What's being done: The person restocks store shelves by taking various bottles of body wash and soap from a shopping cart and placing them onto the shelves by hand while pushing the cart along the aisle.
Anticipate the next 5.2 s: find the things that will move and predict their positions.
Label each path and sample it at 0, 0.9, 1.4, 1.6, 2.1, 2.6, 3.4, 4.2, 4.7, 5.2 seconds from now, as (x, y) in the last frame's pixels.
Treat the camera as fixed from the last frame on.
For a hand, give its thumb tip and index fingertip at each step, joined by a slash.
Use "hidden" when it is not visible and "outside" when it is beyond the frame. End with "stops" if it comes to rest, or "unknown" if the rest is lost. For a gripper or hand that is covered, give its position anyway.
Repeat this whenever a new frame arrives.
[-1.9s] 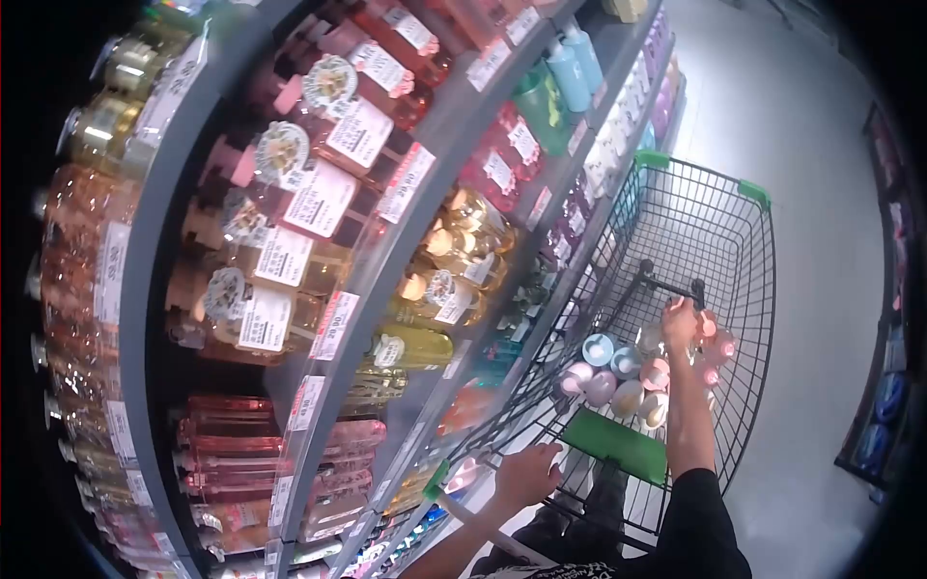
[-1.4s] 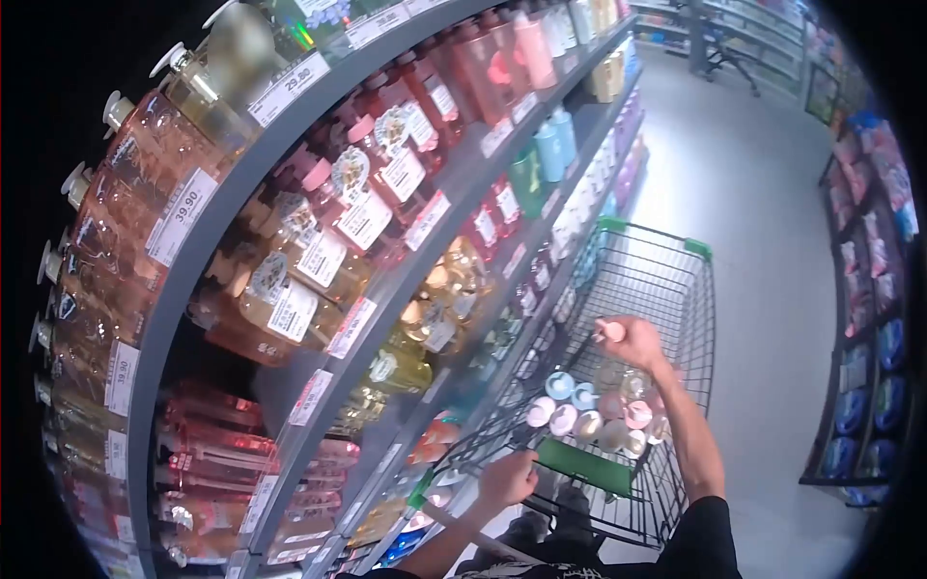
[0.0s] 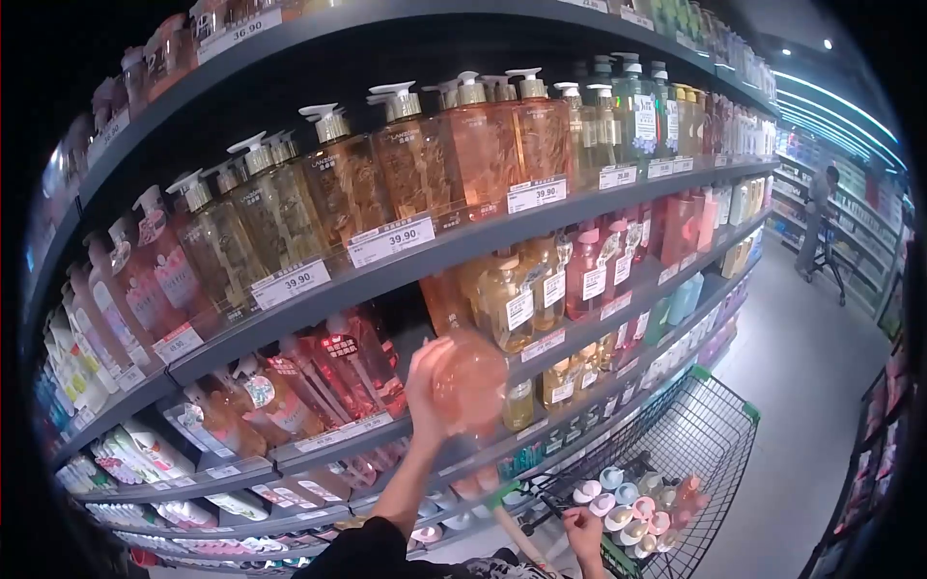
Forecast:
orange pump bottle: (468, 384) (409, 305) (403, 305) (402, 317) stops
orange pump bottle: (690, 489) (690, 489) (690, 489) (690, 489) (690, 489) (688, 474) (696, 436) (471, 344) (453, 309) (441, 316)
left hand: (475, 390)/(451, 345) (427, 320)/(391, 321) (423, 329)/(392, 323) (528, 403)/(512, 375) (568, 504)/(569, 502) (567, 499)/(575, 498) (593, 503)/(596, 472) (494, 368)/(450, 326) (478, 336)/(438, 307) (470, 331)/(422, 311)
right hand: (568, 516)/(566, 514) (570, 518)/(566, 516) (568, 518)/(568, 515) (566, 518)/(569, 513) (679, 494)/(691, 491) (688, 474)/(693, 480) (711, 448)/(722, 440) (537, 501)/(542, 493) (564, 496)/(562, 488) (565, 494)/(564, 488)

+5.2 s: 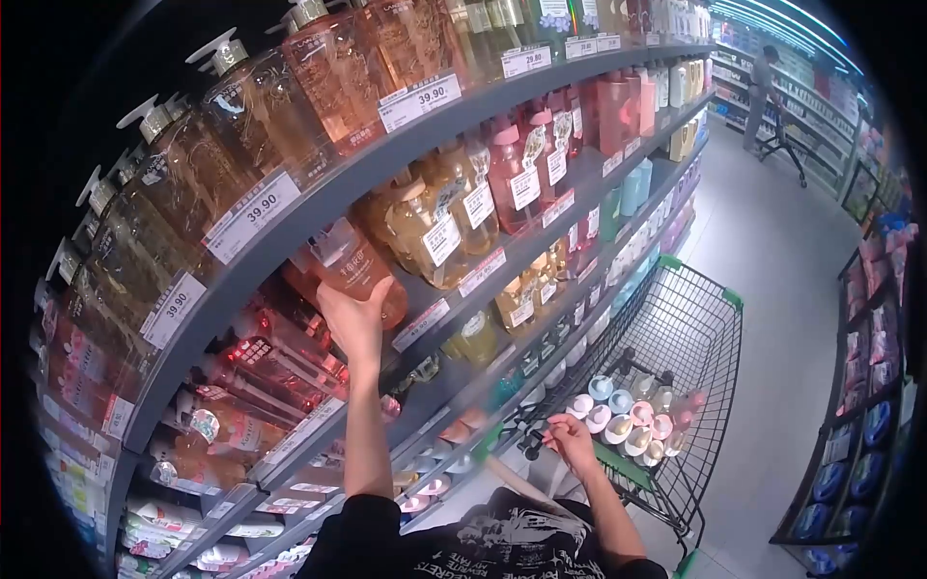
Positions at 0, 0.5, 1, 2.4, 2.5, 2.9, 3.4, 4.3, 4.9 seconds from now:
clear pale yellow pump bottle: (640, 386) (640, 386) (647, 388) (595, 400) (572, 406) (433, 455) (404, 424) (410, 395) (409, 391)
left hand: (390, 282)/(333, 275) (387, 281)/(338, 287) (539, 451)/(541, 440) (569, 442)/(571, 383) (560, 458)/(565, 388) (455, 463)/(424, 426) (413, 435)/(392, 415) (421, 402)/(401, 396) (409, 402)/(394, 402)
right hand: (552, 429)/(549, 421) (549, 436)/(547, 428) (640, 398)/(654, 391) (622, 351)/(624, 338) (594, 353)/(592, 340) (451, 476)/(424, 444) (546, 460)/(546, 450) (552, 452)/(551, 446) (552, 455)/(551, 448)

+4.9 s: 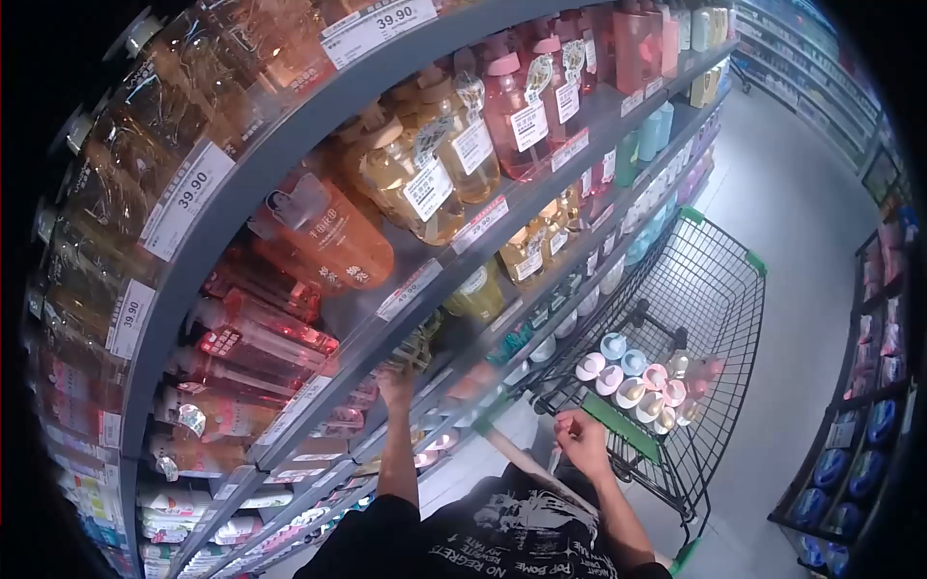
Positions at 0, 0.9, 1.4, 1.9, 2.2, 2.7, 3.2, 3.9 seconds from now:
clear pale yellow pump bottle: (676, 363) (677, 365) (681, 359) (675, 341) (543, 390) (442, 361) (436, 332) (439, 335)
left hand: (409, 364)/(393, 364) (533, 409)/(534, 394) (533, 405)/(535, 390) (583, 407)/(579, 389) (495, 364)/(553, 361) (413, 361)/(441, 344) (417, 338)/(437, 324) (430, 335)/(439, 320)
right hand: (559, 430)/(558, 421) (671, 365)/(691, 360) (684, 358)/(697, 350) (711, 342)/(721, 319) (567, 457)/(555, 422) (552, 425)/(554, 398) (566, 454)/(567, 441) (566, 450)/(566, 440)

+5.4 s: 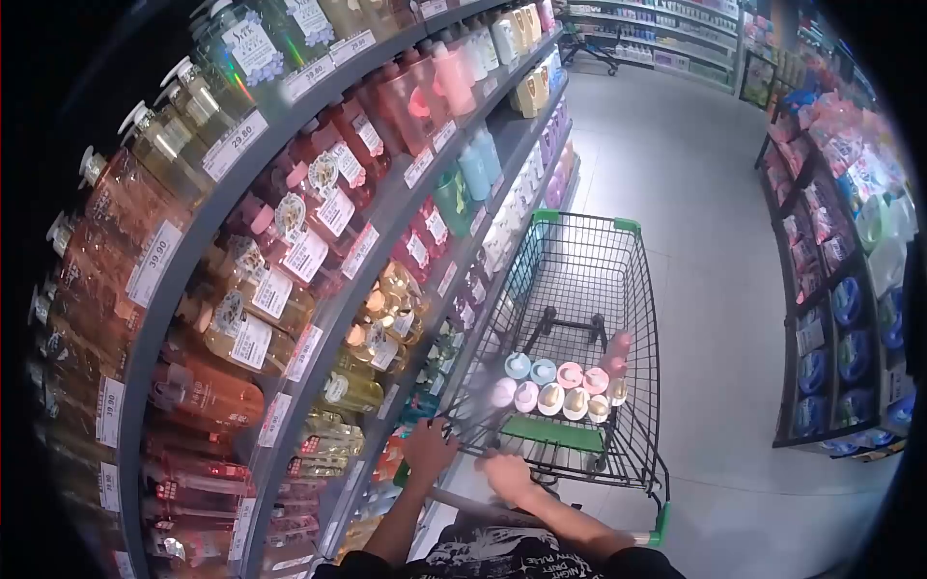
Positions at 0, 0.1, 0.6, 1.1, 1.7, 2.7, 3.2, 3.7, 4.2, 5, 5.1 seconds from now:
clear pink bottle: (614, 362) (614, 362) (614, 362) (614, 362) (639, 337) (486, 398) (453, 491) (383, 543) (322, 535) (310, 523) (311, 522)
wire shopping cart with green trim: (568, 355) (570, 351) (576, 325) (574, 291) (567, 276) (572, 326) (562, 340) (546, 369) (506, 429) (467, 488) (468, 488)
left hand: (451, 439)/(441, 423) (453, 431)/(443, 417) (462, 401)/(456, 391) (469, 378)/(467, 366) (466, 373)/(465, 361) (458, 452)/(449, 407) (432, 524)/(408, 504) (364, 570)/(339, 542) (313, 546)/(291, 539) (311, 524)/(292, 523) (312, 522)/(298, 522)
right hand: (490, 475)/(480, 469) (493, 467)/(482, 462) (570, 391)/(567, 375) (628, 323)/(644, 316) (627, 296)/(638, 296) (495, 463)/(496, 429) (502, 442)/(515, 432) (496, 465)/(509, 455) (475, 527)/(486, 523) (434, 578)/(446, 573) (434, 578)/(446, 572)

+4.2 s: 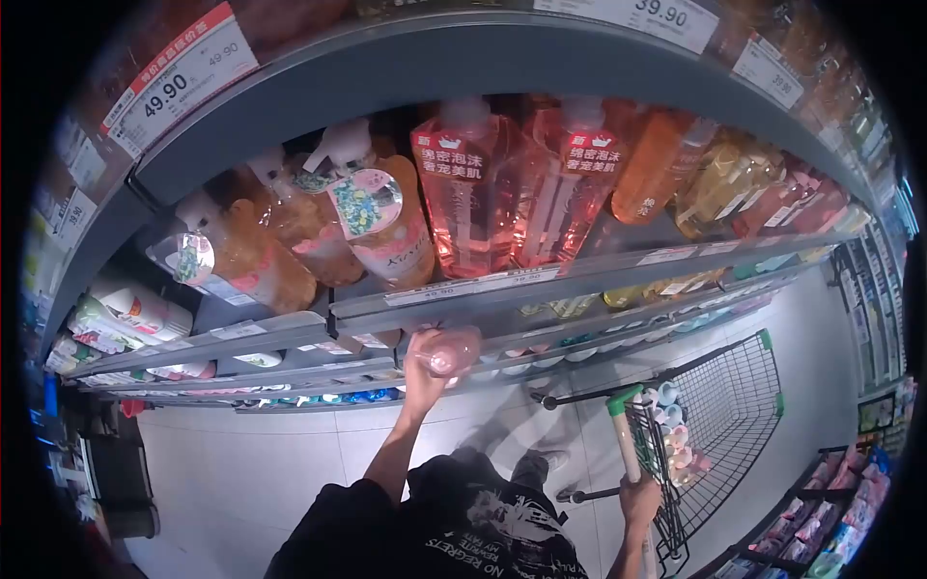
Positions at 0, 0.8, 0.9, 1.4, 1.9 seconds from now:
clear pink bottle: (446, 350) (453, 328) (454, 329) (454, 327) (480, 324)
wire shopping cart with green trim: (695, 427) (653, 443) (653, 444) (664, 441) (689, 445)
left hand: (464, 365)/(443, 334) (475, 338)/(445, 314) (475, 337)/(447, 317) (464, 334)/(432, 324) (523, 379)/(517, 360)
right hand: (628, 477)/(634, 480) (539, 493)/(553, 495) (538, 492)/(551, 494) (544, 494)/(558, 496) (591, 510)/(600, 491)

